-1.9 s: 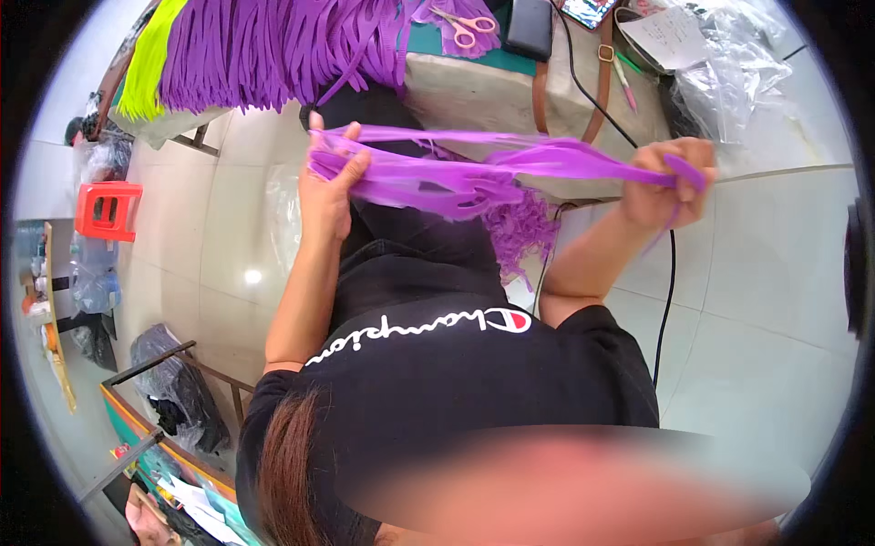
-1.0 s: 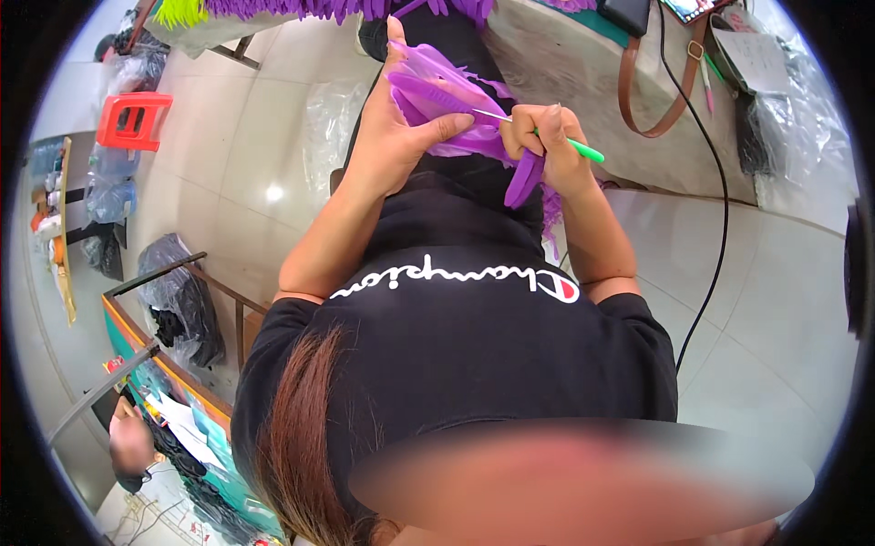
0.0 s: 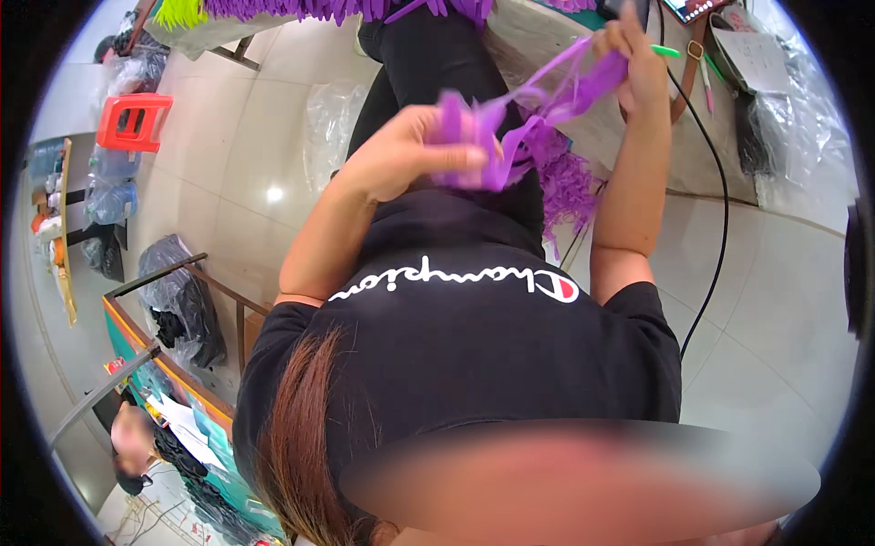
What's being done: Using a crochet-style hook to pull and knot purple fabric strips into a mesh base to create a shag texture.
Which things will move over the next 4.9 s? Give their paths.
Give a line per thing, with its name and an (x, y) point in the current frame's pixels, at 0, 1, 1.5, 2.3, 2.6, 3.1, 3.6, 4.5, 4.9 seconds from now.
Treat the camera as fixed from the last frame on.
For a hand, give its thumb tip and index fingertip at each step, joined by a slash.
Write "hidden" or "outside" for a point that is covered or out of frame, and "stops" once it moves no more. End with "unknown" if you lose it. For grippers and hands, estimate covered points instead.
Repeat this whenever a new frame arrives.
purple strip piece with mesh-like openings: (509, 136) (459, 124) (488, 122) (577, 151) (525, 132) (500, 127) (465, 112) (543, 119) (501, 142)
green-handled hook tool: (656, 49) (530, 174) (561, 122) (621, 138) (645, 147) (635, 150) (561, 154) (668, 78) (593, 170)
left hand: (481, 166)/(491, 150) (463, 93)/(462, 94) (472, 97)/(467, 80) (444, 92)/(421, 50) (482, 122)/(424, 51) (465, 102)/(395, 32) (483, 131)/(418, 41) (466, 224)/(485, 199) (480, 104)/(481, 97)
right hand: (680, 31)/(652, 55) (482, 149)/(504, 149) (521, 81)/(520, 92) (794, 250)/(770, 252) (657, 122)/(628, 152) (648, 122)/(627, 167) (544, 127)/(537, 167) (645, 37)/(629, 44) (558, 139)/(575, 167)

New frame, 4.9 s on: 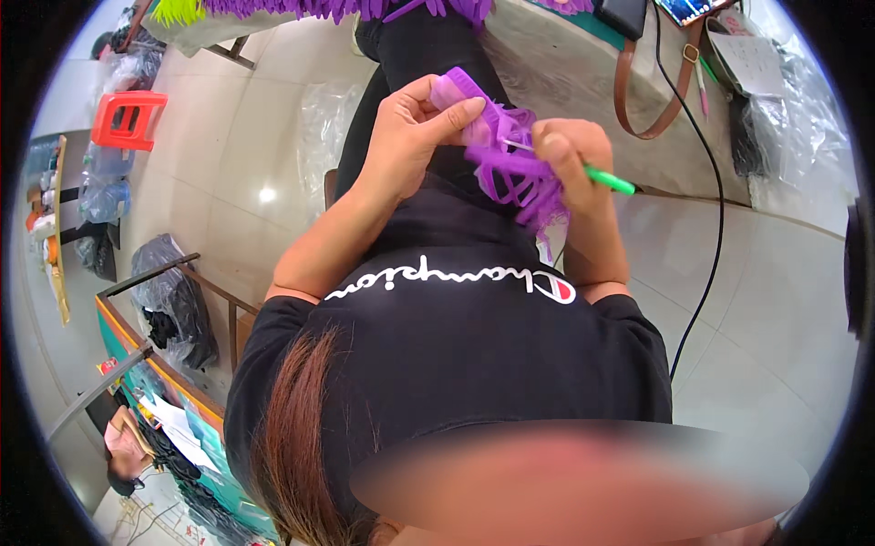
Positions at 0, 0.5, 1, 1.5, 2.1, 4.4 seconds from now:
purple strip piece with mesh-like openings: (498, 143) (518, 127) (471, 134) (493, 136) (488, 132) (579, 67)
green-handled hook tool: (588, 172) (670, 206) (534, 181) (587, 139) (528, 136) (723, 2)
left hand: (477, 105)/(478, 99) (418, 71)/(422, 75) (464, 100)/(452, 109) (453, 92)/(449, 96) (482, 119)/(474, 105) (465, 89)/outside
right hand: (555, 141)/(571, 169) (673, 175)/(633, 168) (492, 148)/(507, 154) (562, 118)/(537, 150) (504, 101)/(494, 121) unknown

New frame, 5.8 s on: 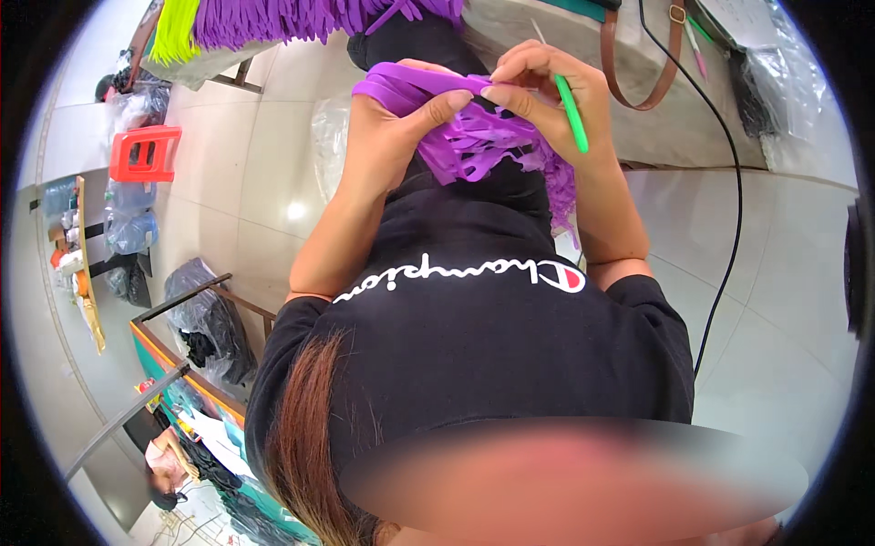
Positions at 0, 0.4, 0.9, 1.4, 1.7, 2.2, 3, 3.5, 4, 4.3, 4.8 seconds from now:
purple strip piece with mesh-like openings: (454, 123) (442, 116) (416, 103) (418, 112) (431, 114) (437, 101) (411, 103) (440, 110) (423, 103) (414, 106) (423, 107)
green-handled hook tool: (565, 96) (583, 68) (699, 99) (493, 120) (505, 107) (604, 165) (495, 126) (538, 102) (592, 142) (487, 107) (490, 83)
left hand: (458, 89)/(452, 76) (416, 61)/(423, 66) (321, 50)/(340, 46) (384, 47)/(402, 42) (400, 51)/(416, 44) (363, 36)/(389, 26) (340, 43)/(374, 23) (377, 50)/(405, 60) (332, 45)/(370, 54) (343, 47)/(384, 59) (368, 53)/(418, 44)
right hand: (498, 91)/(499, 75) (554, 37)/(556, 30) (681, 51)/(686, 48) (437, 94)/(444, 84) (450, 77)/(447, 71) (582, 141)/(584, 144) (452, 121)/(450, 105) (494, 70)/(496, 65) (575, 118)/(579, 112) (436, 95)/(443, 77) (440, 63)/(444, 54)

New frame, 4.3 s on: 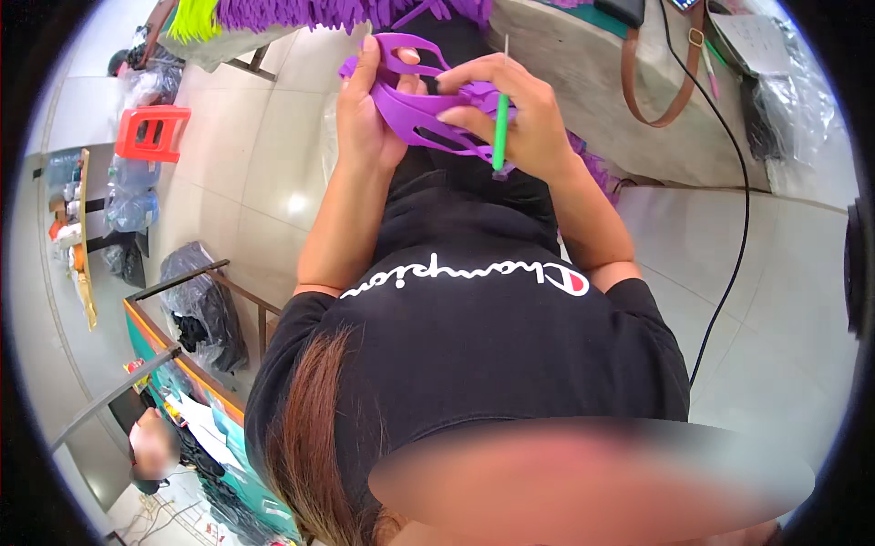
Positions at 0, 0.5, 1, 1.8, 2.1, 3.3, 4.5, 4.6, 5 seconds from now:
purple strip piece with mesh-like openings: (429, 106) (438, 109) (460, 110) (452, 108) (460, 104) (450, 118) (456, 109) (453, 110) (459, 113)
green-handled hook tool: (502, 113) (505, 90) (568, 98) (497, 114) (583, 163) (566, 145) (544, 140) (575, 154) (622, 160)
left hand: (363, 42)/(403, 58) (387, 50)/(438, 46) (445, 64)/(444, 65) (443, 63)/(447, 60) (419, 50)/(422, 48) (402, 47)/(405, 61) (394, 42)/(393, 52) (384, 40)/(383, 49) (403, 45)/(403, 55)
right hand: (452, 98)/(460, 81) (458, 67)/(463, 58) (556, 71)/(539, 56) (482, 82)/(478, 78) (541, 133)/(549, 136) (522, 117)/(550, 125) (526, 112)/(544, 121) (564, 133)/(577, 141) (585, 121)/(586, 129)

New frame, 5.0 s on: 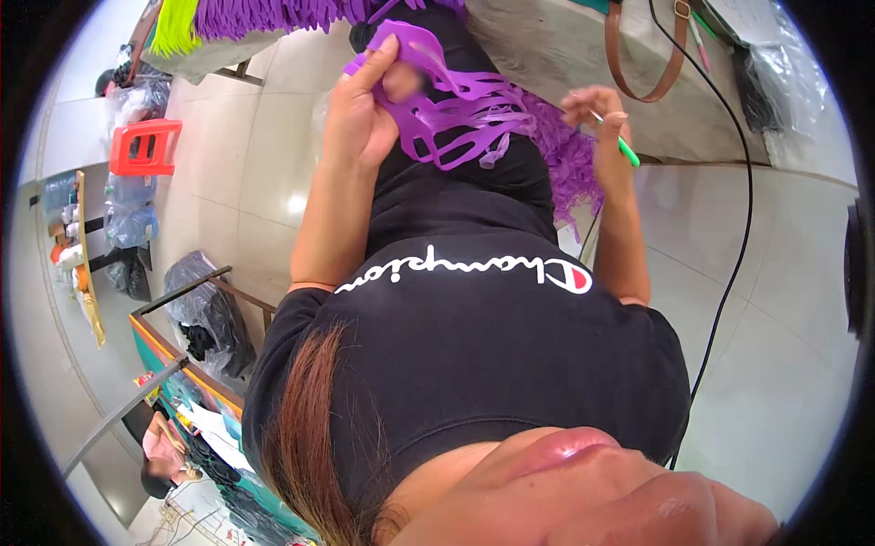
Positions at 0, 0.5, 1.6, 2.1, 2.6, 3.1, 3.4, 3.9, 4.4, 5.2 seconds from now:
purple strip piece with mesh-like openings: (448, 104) (447, 99) (454, 96) (454, 102) (459, 98) (460, 102) (466, 100) (467, 101) stops
green-handled hook tool: (619, 142) (523, 67) (555, 87) (547, 71) (542, 85) (541, 103) (546, 99) (543, 94) (552, 79) (548, 89)
left hand: (386, 40)/(387, 50) (420, 58)/(421, 62) (440, 63)/(440, 60) (447, 67)/(445, 58) (449, 63)/(442, 60) (454, 64)/(450, 60) (460, 65)/(450, 61) (458, 64)/(452, 58) (454, 61)/(447, 56) (455, 60)/(454, 60)
right hand: (580, 104)/(581, 112) (459, 54)/(478, 49) (526, 52)/(493, 44) (492, 61)/(479, 64) (503, 60)/(500, 60) (476, 70)/(515, 83) (483, 66)/(522, 77) (481, 76)/(521, 79) (488, 75)/(528, 73) (490, 84)/(525, 79)

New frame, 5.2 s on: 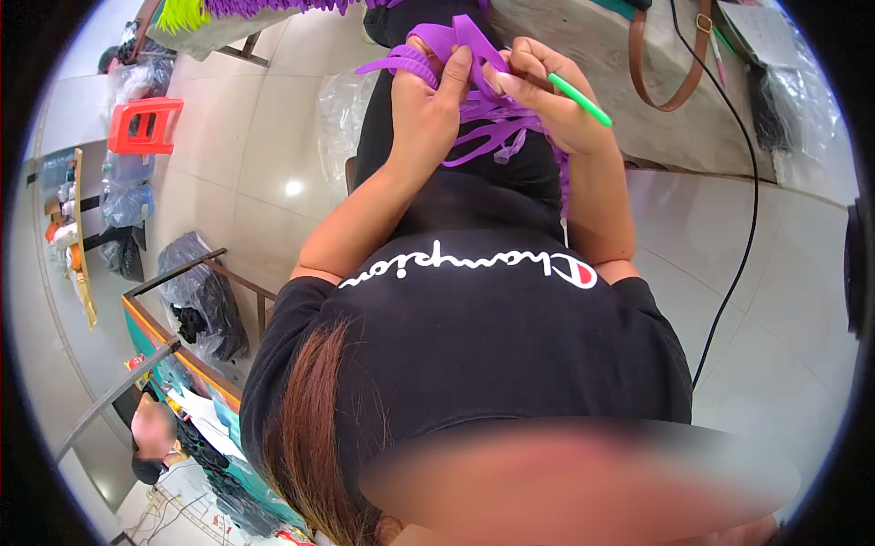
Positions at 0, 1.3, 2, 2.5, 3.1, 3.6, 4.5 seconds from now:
purple strip piece with mesh-like openings: (481, 98) (474, 104) (462, 92) (421, 95) (397, 91) (424, 83) (427, 84)
green-handled hook tool: (563, 87) (538, 127) (660, 156) (624, 148) (496, 126) (652, 161) (517, 157)
left hand: (469, 50)/(468, 50) (469, 54)/(475, 81) (403, 35)/(420, 56) (294, 39)/(320, 28) (291, 42)/(326, 12) (318, 35)/(348, 14) (357, 29)/(396, 17)
right hand: (504, 77)/(539, 76) (498, 64)/(545, 94) (636, 111)/(641, 119) (610, 130)/(619, 138) (454, 96)/(480, 98) (641, 112)/(641, 121) (477, 93)/(517, 119)

